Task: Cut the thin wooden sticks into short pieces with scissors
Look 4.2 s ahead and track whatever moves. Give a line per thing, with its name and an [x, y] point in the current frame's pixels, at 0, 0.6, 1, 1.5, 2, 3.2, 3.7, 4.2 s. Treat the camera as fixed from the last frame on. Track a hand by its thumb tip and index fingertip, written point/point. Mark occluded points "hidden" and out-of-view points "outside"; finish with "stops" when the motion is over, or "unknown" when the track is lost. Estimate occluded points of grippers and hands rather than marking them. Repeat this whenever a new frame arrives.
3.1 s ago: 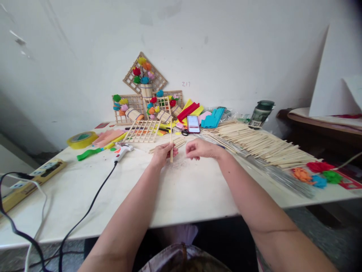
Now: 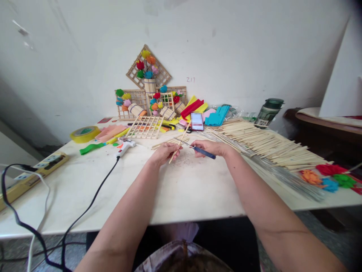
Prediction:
blue-handled scissors: [196, 149] [197, 149] [192, 150] [191, 151] [191, 149] stops
thin wooden stick: [179, 144] [180, 140] [176, 140] [175, 140] [175, 139] [175, 139] [173, 139] [173, 137]
left hand: [181, 147]/[182, 150] [180, 145]/[180, 149] [177, 146]/[175, 151] [174, 146]/[168, 153] [173, 145]/[167, 151] [173, 142]/[173, 147] [175, 143]/[175, 146] [174, 140]/[175, 144]
right hand: [194, 156]/[190, 150] [195, 157]/[193, 155] [189, 158]/[189, 156] [186, 157]/[187, 156] [185, 156]/[186, 156] [181, 156]/[185, 157] stops

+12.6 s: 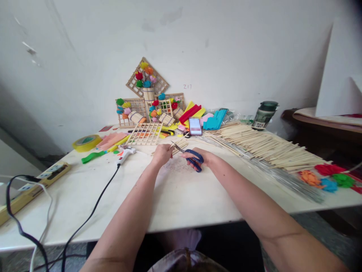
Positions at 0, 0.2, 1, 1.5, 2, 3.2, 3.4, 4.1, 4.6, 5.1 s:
thin wooden stick: [178, 143] [176, 143] [173, 142] [173, 143] [172, 141] [177, 140] [177, 141] [175, 140] [173, 137] [175, 140]
left hand: [174, 147]/[172, 156] [173, 147]/[171, 156] [169, 147]/[168, 154] [171, 147]/[170, 154] [176, 147]/[174, 152] [176, 145]/[175, 154] [176, 144]/[177, 151] [174, 143]/[172, 155] [171, 144]/[168, 153] [175, 145]/[171, 156]

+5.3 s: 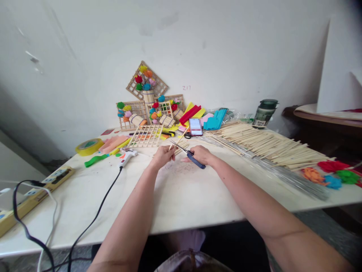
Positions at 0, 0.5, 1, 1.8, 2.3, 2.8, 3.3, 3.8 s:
left hand: [178, 148]/[174, 159] [175, 145]/[176, 151] [173, 146]/[175, 152] [174, 149]/[175, 151] [172, 147]/[172, 152] [175, 147]/[175, 155] stops

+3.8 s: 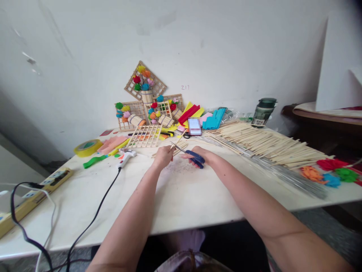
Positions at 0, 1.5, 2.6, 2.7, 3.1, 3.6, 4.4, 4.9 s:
thin wooden stick: [178, 141] [174, 137] [180, 133] [180, 135] [180, 139] [179, 139] [175, 140] [176, 139]
left hand: [175, 147]/[174, 157] [173, 144]/[174, 149] [178, 144]/[179, 147] [178, 144]/[180, 147] [177, 145]/[179, 150] [177, 146]/[178, 151] [172, 146]/[173, 152] [171, 147]/[170, 153]

